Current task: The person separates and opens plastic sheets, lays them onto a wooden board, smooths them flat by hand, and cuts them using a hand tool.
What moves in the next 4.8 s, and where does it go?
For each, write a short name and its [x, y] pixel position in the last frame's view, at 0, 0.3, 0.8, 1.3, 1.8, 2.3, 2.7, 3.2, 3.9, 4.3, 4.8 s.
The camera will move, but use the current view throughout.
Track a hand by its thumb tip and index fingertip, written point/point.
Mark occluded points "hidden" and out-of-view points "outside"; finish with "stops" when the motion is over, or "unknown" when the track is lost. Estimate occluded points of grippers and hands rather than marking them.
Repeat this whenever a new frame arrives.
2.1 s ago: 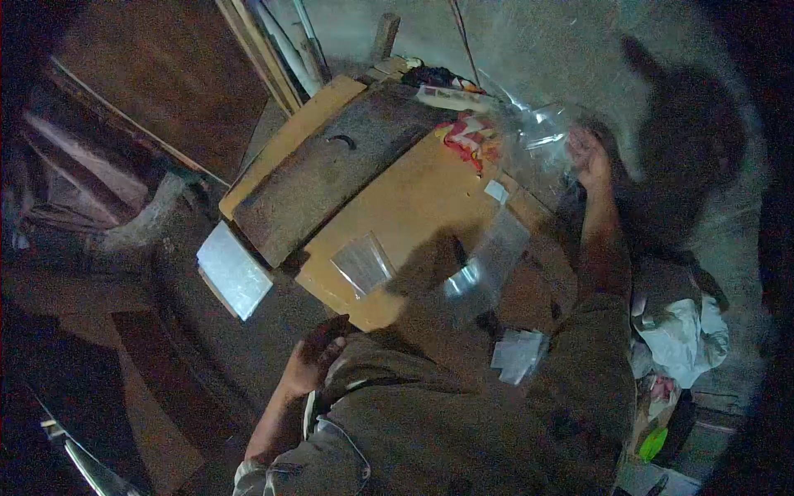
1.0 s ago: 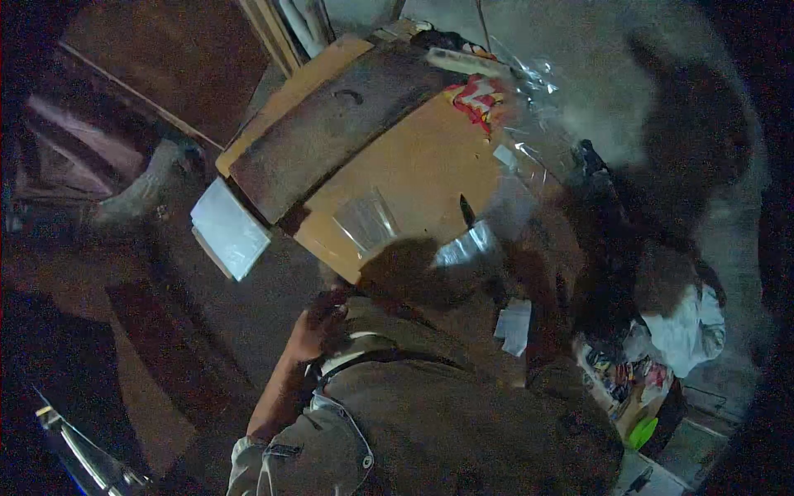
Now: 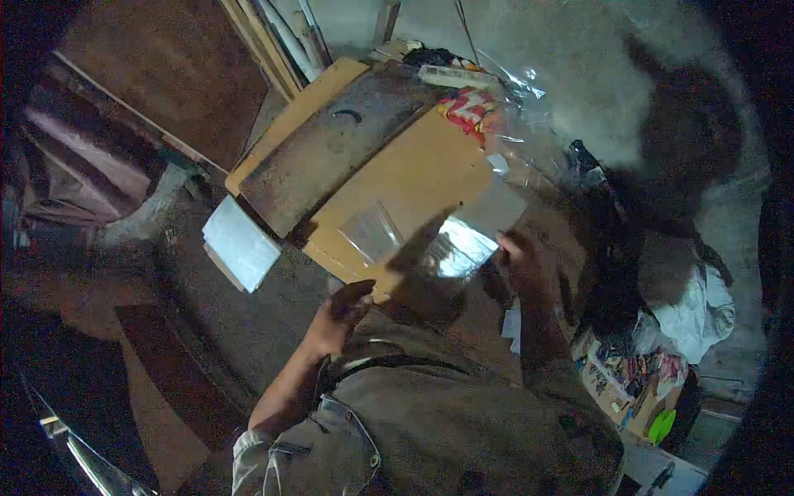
stack of long clear plastic sheets: [474, 238] [455, 240] [432, 286] [436, 280] [441, 268] [490, 266] [512, 249] [500, 250] stops
long clear plastic sheet: hidden hidden hidden hidden hidden [390, 230] [381, 224] [412, 327] [395, 281] [368, 293] [336, 241]
left hand: [370, 301]/[370, 284] [404, 273]/[402, 262] [404, 282]/[395, 288] [399, 273]/[400, 276] [398, 266]/[401, 269] [350, 234]/[357, 246] [331, 232]/[339, 235] [375, 317]/[381, 311] [335, 306]/[310, 282] [345, 314]/[347, 309] [280, 275]/[293, 278]
right hand: [498, 243]/[494, 247] [485, 273]/[485, 262] [455, 285]/[444, 278] [459, 278]/[453, 270] [463, 275]/[467, 281] [525, 264]/[534, 254] [544, 255]/[545, 247] [426, 273]/[406, 274] [417, 268]/[420, 262] [376, 296]/[389, 290] [374, 279]/[375, 257]

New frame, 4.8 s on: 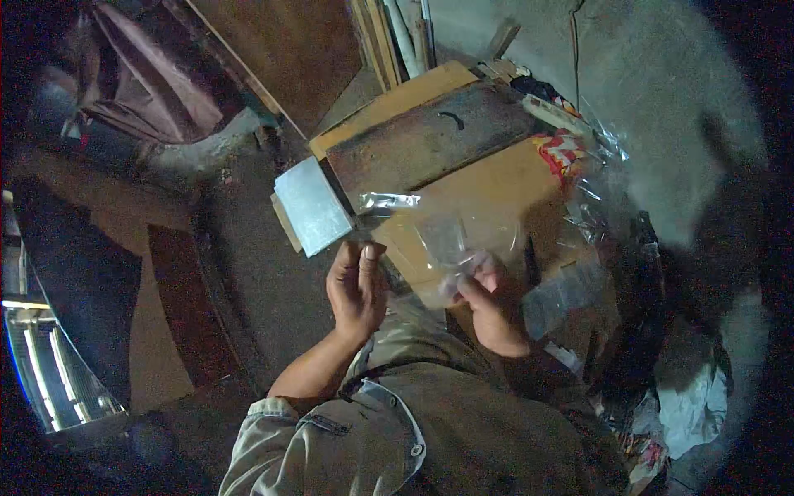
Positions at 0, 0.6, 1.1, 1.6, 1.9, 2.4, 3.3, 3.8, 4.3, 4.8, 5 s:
long clear plastic sheet: [434, 236] [427, 240] [405, 234] [404, 227] [395, 252] [407, 249] [380, 170] [343, 103] [396, 180] [406, 166] [407, 159]
left hand: [368, 250]/[379, 257] [346, 244]/[353, 243] [328, 241]/[335, 237] [328, 230]/[340, 237] [293, 216]/[310, 215] [287, 227]/[316, 217] [303, 165]/[294, 148] [277, 152]/[272, 124] [349, 201]/[342, 188] [384, 203]/[373, 182] [385, 199]/[374, 169]
right hand: [458, 283]/[461, 263] [468, 262]/[463, 256] [439, 275]/[467, 233] [409, 281]/[410, 251] [464, 245]/[458, 245] [455, 257]/[452, 260] [420, 109]/[426, 111] [380, 58]/[381, 45] [416, 139]/[421, 118] [450, 115]/[461, 110] [453, 108]/[463, 109]

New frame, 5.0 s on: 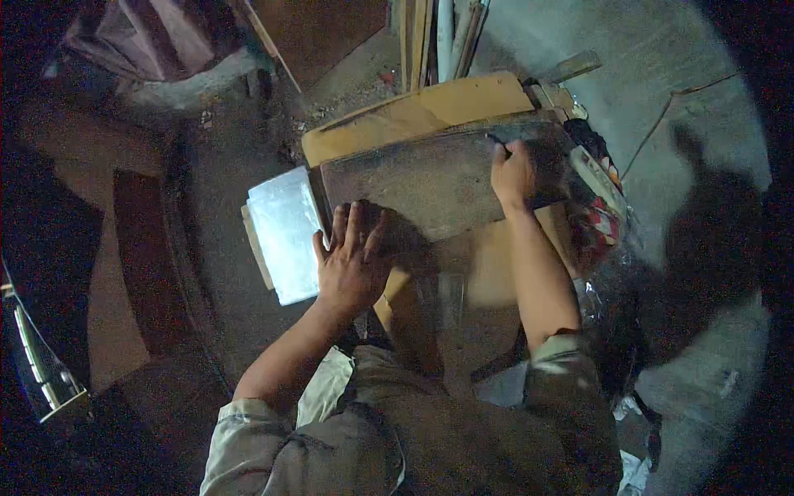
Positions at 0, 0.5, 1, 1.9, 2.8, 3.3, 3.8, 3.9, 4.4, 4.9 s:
long clear plastic sheet: [424, 201] [416, 197] [411, 209] [413, 215] stops
left hand: [387, 257]/[383, 215] [391, 244]/[379, 191] [388, 249]/[376, 194] [395, 288]/[385, 240] [392, 295]/[381, 246] [391, 302]/[378, 252] [404, 343]/[398, 300] [407, 349]/[405, 314] [412, 353]/[420, 320] [413, 348]/[413, 320]
right hand: [498, 145]/[508, 148] [451, 194]/[461, 172] [429, 194]/[437, 158] [435, 238]/[440, 200] [435, 250]/[442, 211] [443, 259]/[446, 222] [458, 288]/[476, 268] [455, 303]/[474, 291] [452, 302]/[461, 301] [459, 310]/[467, 300]

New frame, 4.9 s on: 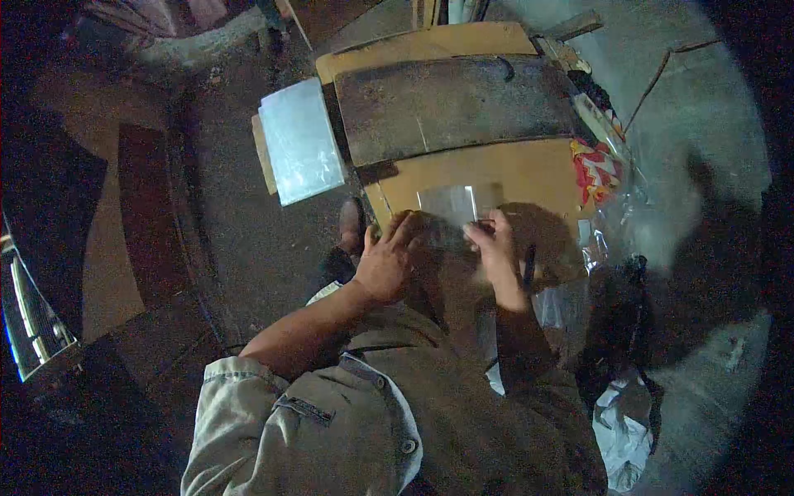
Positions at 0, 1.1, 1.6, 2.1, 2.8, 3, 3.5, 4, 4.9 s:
small clear plastic piece: [469, 208] [440, 253] [435, 249] [433, 226] [435, 215] [428, 219] [435, 203] [433, 188] [438, 186]
left hand: [417, 265]/[418, 234] [421, 246]/[430, 238] [418, 242]/[430, 225] [406, 238]/[417, 218] [408, 225]/[413, 210] [416, 219]/[422, 205] [427, 196]/[429, 194] [424, 188]/[426, 180] [421, 184]/[430, 173]
right hand: [467, 223]/[475, 216] [450, 246]/[453, 233] [446, 241]/[452, 215] [440, 234]/[457, 201] [449, 217]/[464, 193] [433, 223]/[433, 220] [437, 211]/[440, 206] [439, 187]/[434, 192] [448, 188]/[442, 184]

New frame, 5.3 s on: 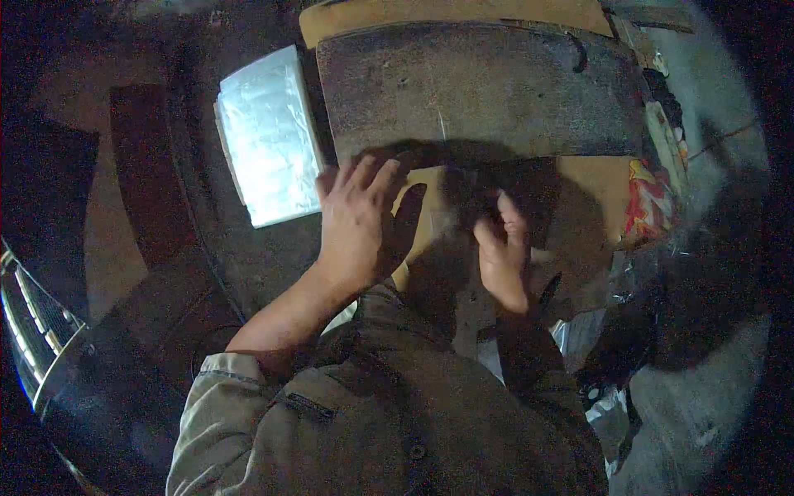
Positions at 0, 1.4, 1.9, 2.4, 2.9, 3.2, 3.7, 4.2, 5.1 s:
curved black hand tool: [579, 52] [579, 52] [579, 52] [579, 52] [580, 51] [587, 65] [487, 140] [467, 138] [572, 80]
left hand: [410, 196]/[406, 170] [442, 229]/[454, 177] [450, 229]/[458, 172] [458, 234]/[459, 169] [445, 232]/[457, 170] [445, 232]/[459, 169] [444, 231]/[460, 169] [460, 238]/[460, 168] [446, 231]/[461, 172]
right hand: [472, 219]/[489, 191] [475, 188]/[461, 150] [479, 183]/[464, 146] [577, 92]/[594, 82] [576, 65]/[590, 66] [585, 85]/[587, 82] [512, 151]/[526, 144] [491, 148]/[502, 145] [580, 99]/[590, 102]

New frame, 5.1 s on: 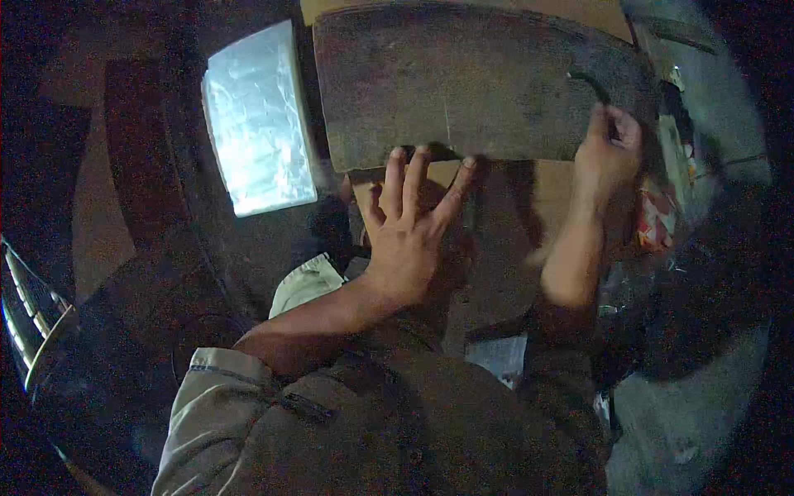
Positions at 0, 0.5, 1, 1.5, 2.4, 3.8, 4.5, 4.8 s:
long clear plastic sheet: [449, 123] [449, 123] [448, 221] [386, 318] [312, 410] [323, 424] [314, 394] [253, 488]
left hand: [445, 229]/[468, 170] [424, 282]/[425, 245] [373, 197]/[428, 187] [320, 335]/[361, 322] [251, 436]/[264, 427] [279, 456]/[300, 448] [253, 454]/[273, 447] outside
right hand: [598, 105]/[608, 109] [479, 192]/[469, 186] [463, 253]/[473, 223] [466, 344]/[455, 326] [375, 471]/[381, 463] [363, 460]/[368, 449] [438, 433]/[430, 423] outside

